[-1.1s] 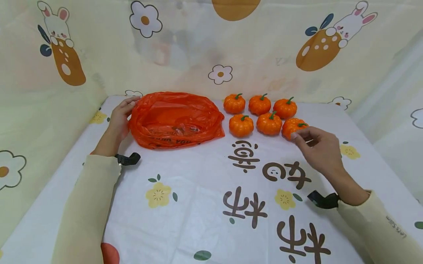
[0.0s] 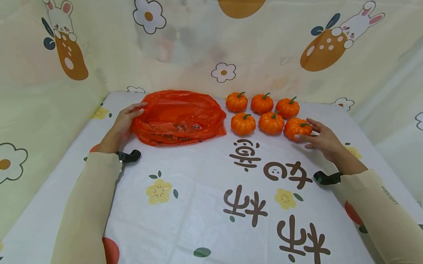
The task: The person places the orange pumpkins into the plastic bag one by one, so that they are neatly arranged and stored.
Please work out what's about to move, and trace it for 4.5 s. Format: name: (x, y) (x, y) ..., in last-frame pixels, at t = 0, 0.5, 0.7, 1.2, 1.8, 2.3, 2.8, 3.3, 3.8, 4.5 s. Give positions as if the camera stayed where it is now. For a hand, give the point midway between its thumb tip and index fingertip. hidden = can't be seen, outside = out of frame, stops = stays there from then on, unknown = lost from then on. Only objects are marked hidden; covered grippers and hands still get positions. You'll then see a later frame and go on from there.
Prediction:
small orange pumpkin: (297, 130) (298, 129) (298, 130) (301, 128) (298, 124) (290, 123) (280, 121) (269, 121) (260, 122) (246, 123)
right hand: (305, 127) (306, 127) (306, 127) (308, 126) (304, 120) (296, 119) (287, 118) (277, 119) (268, 120) (254, 120)

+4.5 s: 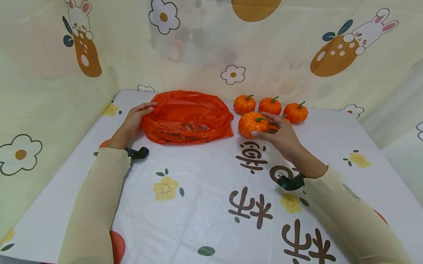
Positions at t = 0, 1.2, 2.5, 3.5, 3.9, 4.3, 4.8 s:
small orange pumpkin: (254, 125) (226, 116) (188, 106) (175, 108) (172, 107) stops
right hand: (262, 122) (235, 114) (198, 105) (185, 106) (182, 106) stops

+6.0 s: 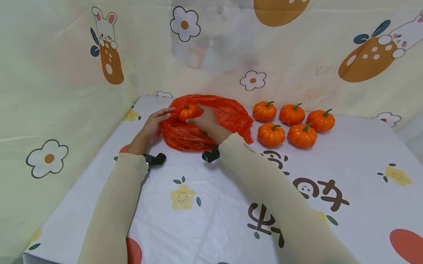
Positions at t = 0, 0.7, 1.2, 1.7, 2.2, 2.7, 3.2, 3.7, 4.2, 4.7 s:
small orange pumpkin: (302, 136) (302, 136) (302, 136) (302, 136) (302, 135) (302, 135) (308, 131) (307, 130) (300, 129) (291, 129)
right hand: (201, 113) (233, 139) (276, 147) (316, 132) (314, 129) (312, 131) (319, 128) (314, 124) (308, 124) (297, 125)

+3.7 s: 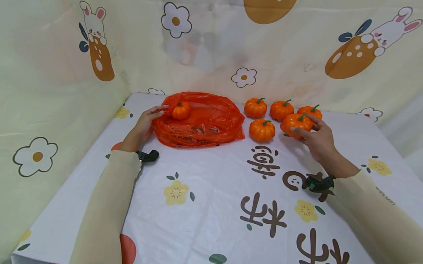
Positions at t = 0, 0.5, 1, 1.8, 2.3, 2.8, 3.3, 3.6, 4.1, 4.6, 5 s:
small orange pumpkin: (296, 125) (290, 125) (281, 124) (257, 129) (249, 127) (242, 126) (235, 124) (230, 122) (223, 118) (216, 115) (212, 115)
right hand: (303, 120) (297, 120) (287, 120) (266, 126) (258, 123) (252, 122) (246, 121) (241, 119) (233, 116) (227, 113) (223, 112)

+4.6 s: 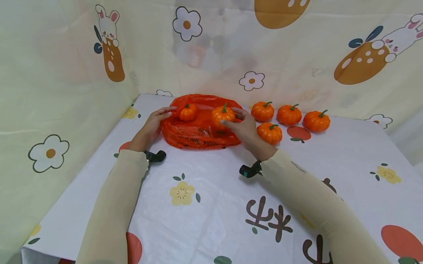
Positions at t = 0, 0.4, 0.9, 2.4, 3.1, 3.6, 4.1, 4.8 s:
small orange pumpkin: (223, 117) (219, 117) (214, 113) (207, 112) stops
right hand: (234, 116) (230, 114) (226, 111) (218, 111) (216, 110) (216, 109) (220, 108) (235, 121)

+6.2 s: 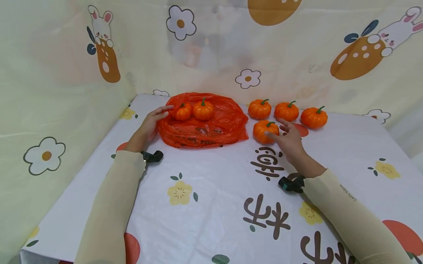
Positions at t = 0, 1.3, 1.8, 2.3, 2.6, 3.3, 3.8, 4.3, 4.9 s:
small orange pumpkin: (266, 132) (266, 128) (265, 128) (265, 128) (264, 126) (255, 119) (244, 113) (238, 110) (233, 107)
right hand: (279, 126) (276, 126) (276, 126) (275, 125) (274, 124) (265, 117) (254, 112) (248, 109) (243, 106)

